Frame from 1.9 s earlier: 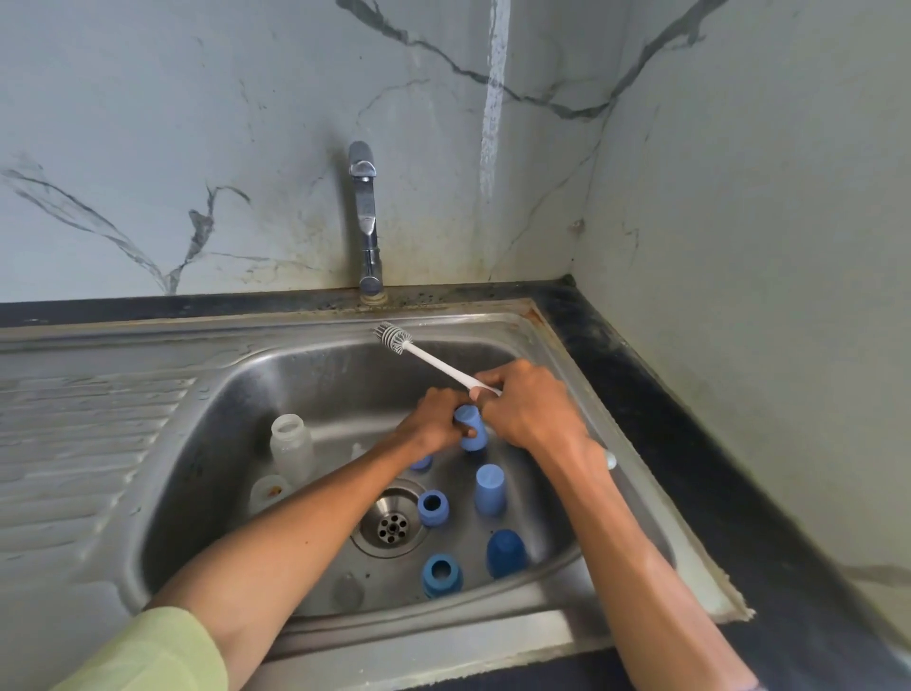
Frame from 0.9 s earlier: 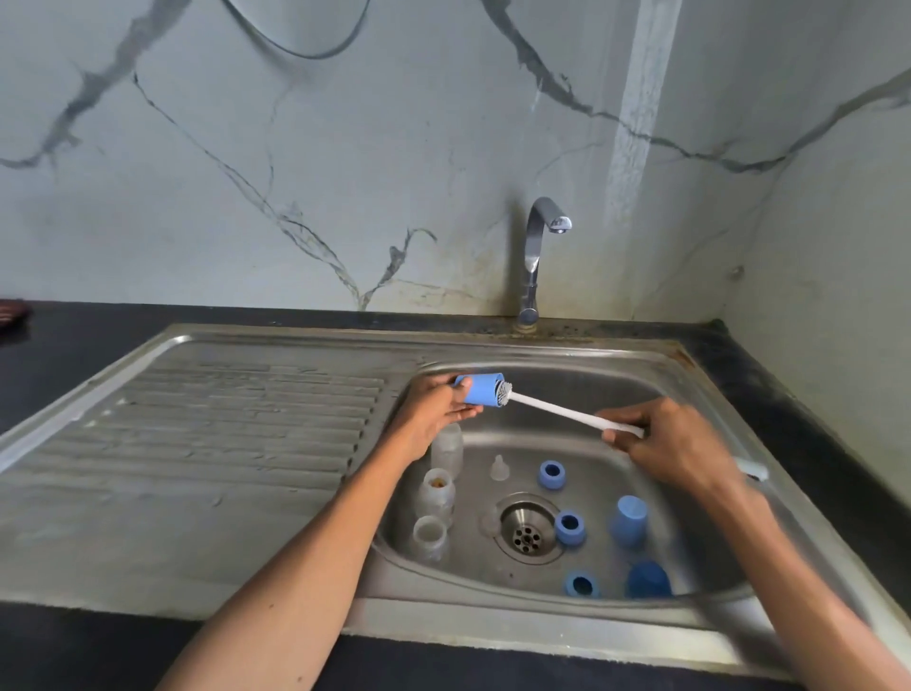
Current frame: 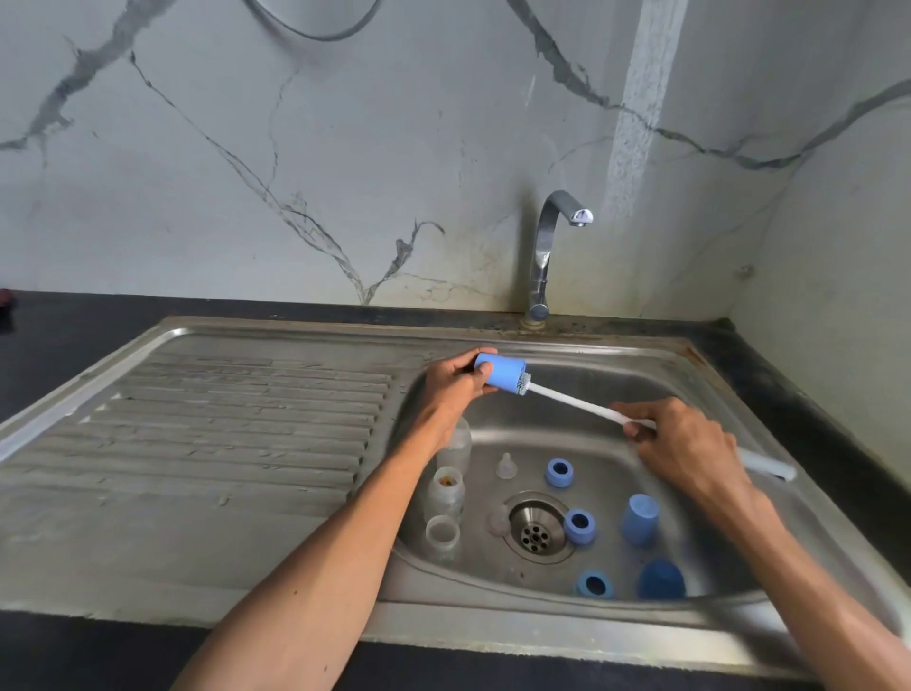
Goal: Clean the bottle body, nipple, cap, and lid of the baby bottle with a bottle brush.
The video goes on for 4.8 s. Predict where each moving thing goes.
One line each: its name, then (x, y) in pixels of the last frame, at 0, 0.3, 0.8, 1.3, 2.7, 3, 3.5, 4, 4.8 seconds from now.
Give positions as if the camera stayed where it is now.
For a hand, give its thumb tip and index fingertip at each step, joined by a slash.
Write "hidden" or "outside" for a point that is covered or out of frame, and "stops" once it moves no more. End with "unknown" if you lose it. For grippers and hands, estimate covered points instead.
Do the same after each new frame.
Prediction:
white long-handled bottle brush: (626, 420) (638, 403) (647, 407) (643, 405) (617, 420) (599, 423) (648, 409) (633, 421) (648, 410)
light blue bottle cap: (500, 373) (501, 374) (512, 382) (501, 372) (483, 353) (494, 355) (499, 364) (514, 378) (496, 363)
left hand: (488, 373)/(495, 357) (488, 374)/(492, 363) (499, 383)/(506, 366) (489, 374)/(493, 363) (472, 354)/(477, 350) (482, 365)/(482, 336) (487, 363)/(489, 362) (498, 383)/(510, 356) (484, 366)/(492, 350)
right hand: (630, 426)/(616, 402) (650, 410)/(632, 382) (656, 412)/(638, 383) (650, 412)/(632, 380) (612, 430)/(601, 401) (602, 423)/(584, 430) (630, 407)/(621, 376) (638, 431)/(620, 434) (629, 411)/(648, 416)

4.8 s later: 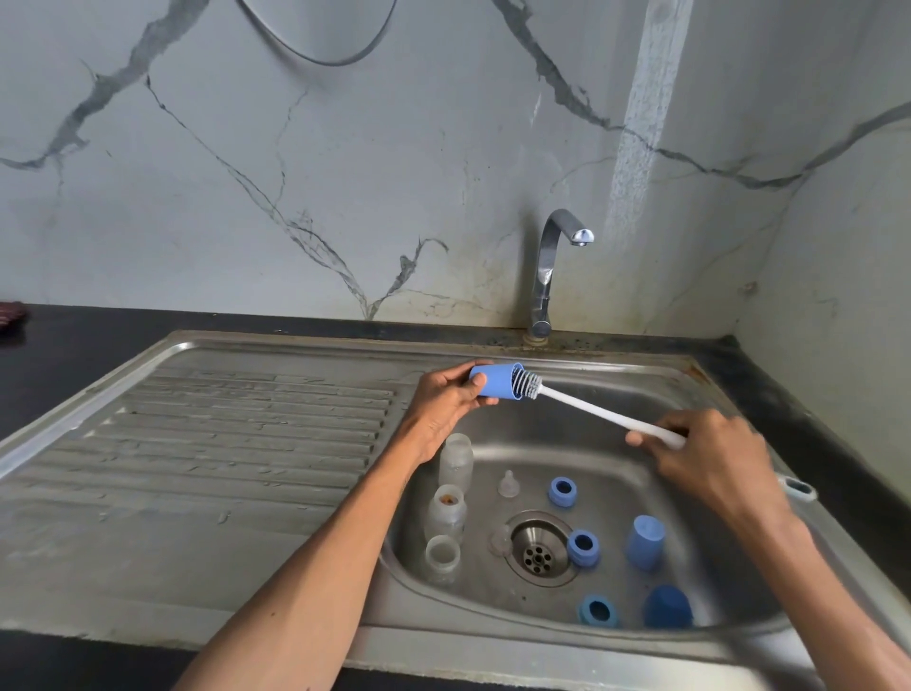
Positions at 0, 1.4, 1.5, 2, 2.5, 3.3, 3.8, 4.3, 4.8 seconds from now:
white long-handled bottle brush: (649, 430) (620, 417) (606, 424) (587, 439) (590, 432) (579, 432) (587, 428) (598, 429) (607, 423)
light blue bottle cap: (497, 380) (467, 365) (478, 379) (460, 374) (472, 372) (460, 366) (460, 360) (462, 358) (468, 361)
left hand: (485, 383)/(492, 367) (462, 371)/(467, 369) (477, 376)/(486, 374) (470, 374)/(472, 366) (479, 376)/(484, 370) (462, 361)/(472, 359) (461, 357)/(472, 355) (458, 357)/(466, 354) (471, 363)/(472, 354)
right hand: (630, 431)/(650, 436) (629, 423)/(631, 429) (613, 430)/(617, 431) (599, 452)/(592, 463) (597, 443)/(578, 427) (586, 441)/(570, 431) (592, 440)/(574, 429) (604, 439)/(586, 426) (614, 435)/(600, 408)

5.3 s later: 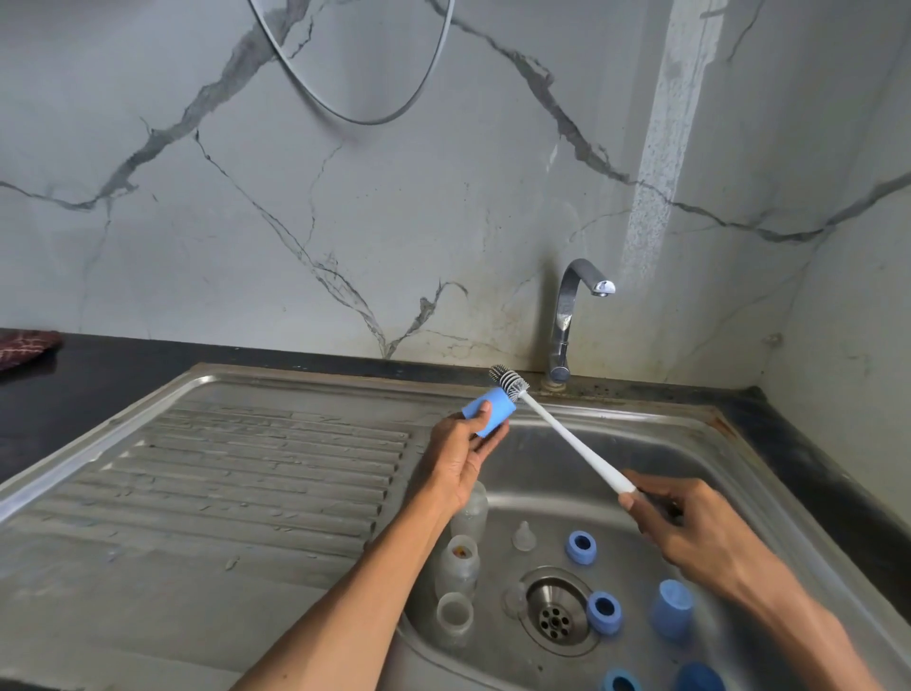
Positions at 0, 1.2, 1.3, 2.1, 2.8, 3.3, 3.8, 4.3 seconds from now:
white long-handled bottle brush: (616, 480) (620, 480) (621, 480) (617, 497) (640, 490) (631, 493) (624, 490) (629, 484)
light blue bottle cap: (488, 410) (482, 406) (490, 412) (480, 414) (510, 418) (486, 414) (494, 418) (510, 420)
left hand: (491, 409)/(494, 406) (486, 411)/(484, 401) (499, 412)/(496, 410) (473, 410)/(486, 415) (501, 416)/(514, 421) (489, 410)/(492, 409) (489, 409)/(504, 411) (505, 416)/(510, 416)
right hand: (621, 495)/(609, 467) (627, 494)/(609, 489) (626, 493)/(609, 485) (622, 507)/(608, 485) (643, 503)/(630, 471) (634, 508)/(622, 464) stops

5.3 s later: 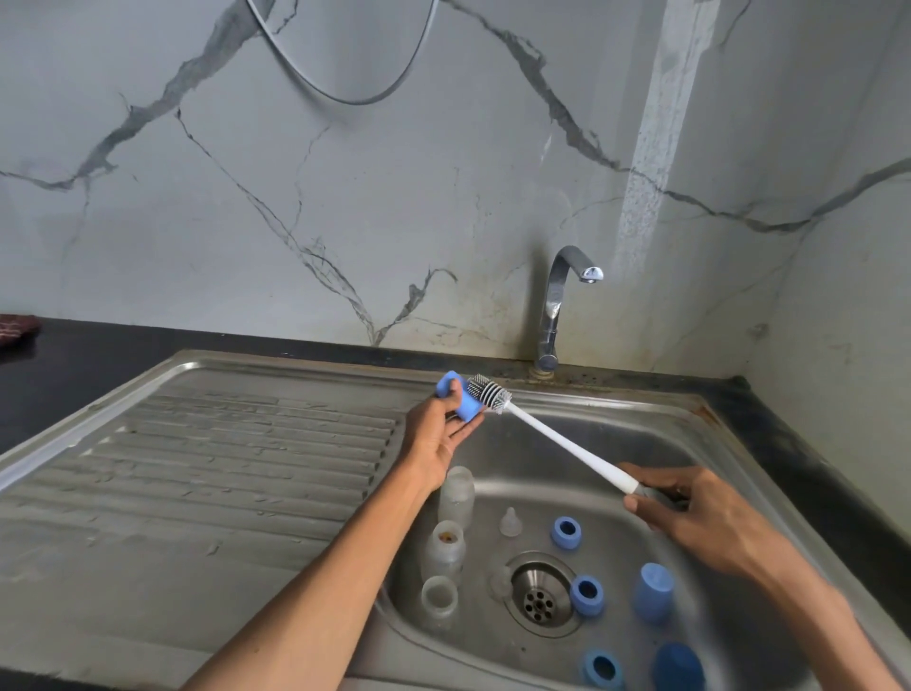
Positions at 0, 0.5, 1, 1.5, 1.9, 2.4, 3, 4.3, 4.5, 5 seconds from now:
white long-handled bottle brush: (619, 479) (641, 480) (678, 467) (689, 470) (688, 471) (661, 486) (643, 521) (662, 485) (671, 485) (676, 492)
light blue bottle cap: (458, 395) (457, 400) (589, 482) (625, 532) stops
clear baby bottle body: (444, 549) (444, 549) (444, 549) (444, 549) (444, 549) (444, 549) (451, 551) (474, 435) (478, 435) (477, 443)
left hand: (463, 388)/(466, 388) (464, 394)/(463, 394) (604, 498)/(596, 469) (641, 551)/(624, 529) (648, 550)/(632, 502) (473, 486)/(478, 479) (439, 570)/(457, 527) (487, 466)/(473, 413) (495, 464)/(478, 416) (498, 474)/(488, 427)
right hand: (624, 499)/(614, 457) (646, 491)/(633, 458) (680, 481)/(673, 455) (694, 485)/(684, 462) (696, 486)/(683, 464) (668, 499)/(659, 477) (656, 538)/(640, 514) (674, 510)/(657, 474) (685, 511)/(667, 480) (692, 516)/(669, 484)

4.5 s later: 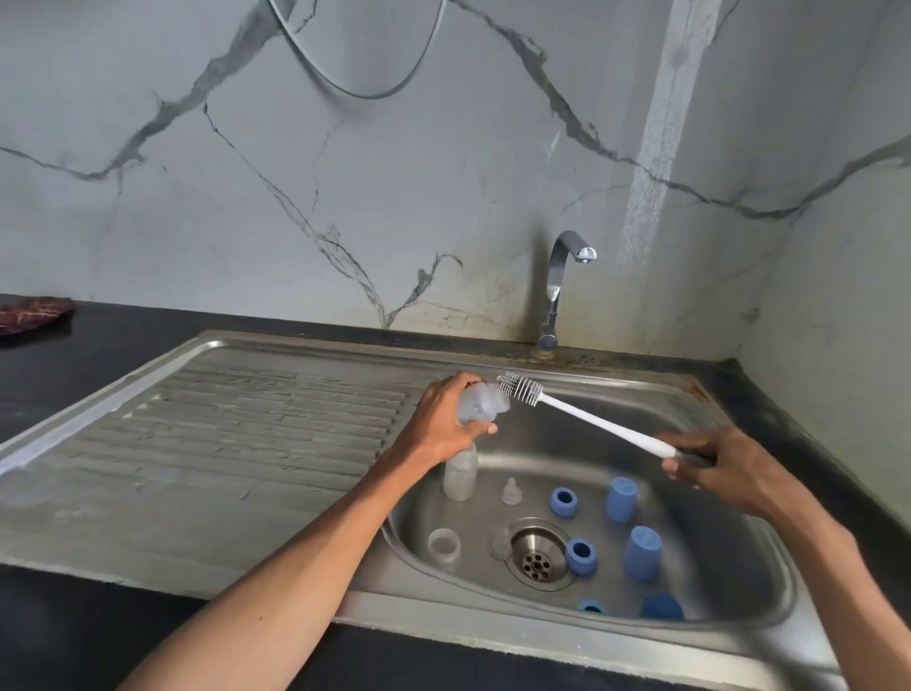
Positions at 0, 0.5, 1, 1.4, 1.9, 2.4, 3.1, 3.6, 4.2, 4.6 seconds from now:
white long-handled bottle brush: (656, 447) (660, 453) (627, 429) (599, 445) (615, 433) (598, 452) (591, 447) (599, 437) (618, 427) (616, 436)
clear baby bottle body: (480, 403) (479, 411) (492, 411) (484, 402) (486, 438) (480, 413) (477, 406) (477, 440) (492, 404) (499, 417)
left hand: (496, 429)/(480, 386) (498, 438)/(489, 397) (511, 415)/(499, 402) (484, 390)/(485, 390) (484, 377)/(487, 450) (464, 362)/(476, 401) (443, 357)/(474, 396) (461, 382)/(476, 466) (479, 364)/(485, 392) (491, 373)/(496, 396)
right hand: (668, 470)/(652, 443) (674, 474)/(654, 447) (648, 454)/(633, 423) (617, 441)/(628, 478) (649, 459)/(619, 419) (612, 462)/(593, 436) (604, 453)/(585, 427) (623, 456)/(590, 418) (645, 455)/(625, 420) (640, 453)/(618, 420)

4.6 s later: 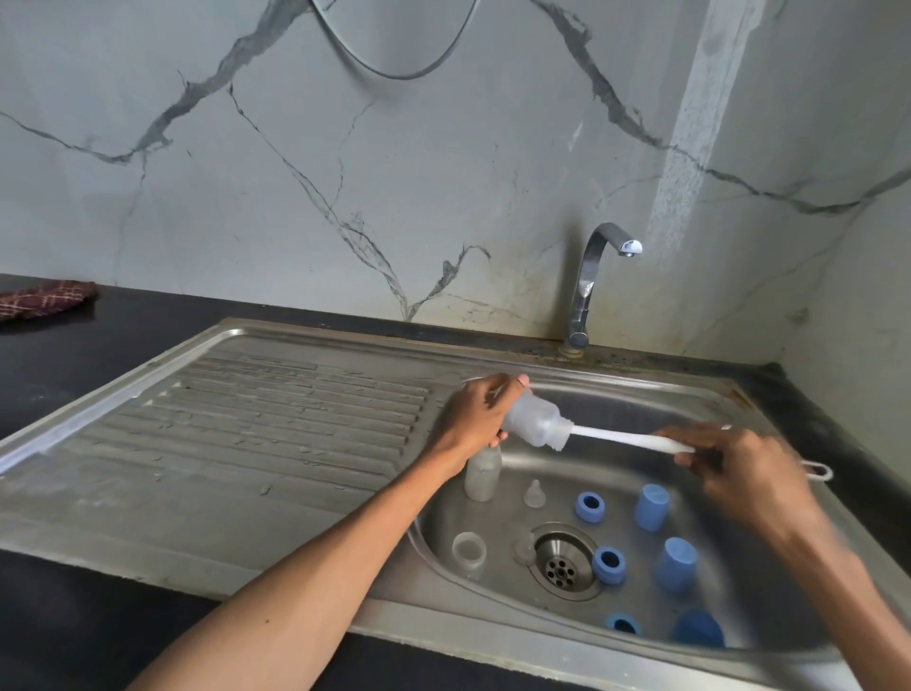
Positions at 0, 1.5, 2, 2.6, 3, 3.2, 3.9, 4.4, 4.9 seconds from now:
white long-handled bottle brush: (658, 443) (663, 430) (670, 430) (664, 431) (663, 439) (657, 460) (659, 444) (668, 435) (639, 457)
clear baby bottle body: (531, 419) (523, 393) (528, 396) (518, 394) (510, 420) (511, 415) (507, 427) (511, 417) (505, 409)
left hand: (524, 372)/(528, 396) (502, 364)/(519, 375) (499, 367)/(517, 379) (490, 368)/(511, 378) (497, 394)/(507, 425) (494, 387)/(510, 404) (491, 404)/(507, 436) (483, 382)/(497, 410) (472, 375)/(493, 398)
right hand: (684, 463)/(660, 427) (696, 452)/(675, 418) (703, 450)/(680, 418) (709, 453)/(681, 431) (699, 452)/(673, 433) (684, 469)/(660, 474) (689, 459)/(671, 435) (694, 454)/(675, 415) (667, 468)/(650, 471)

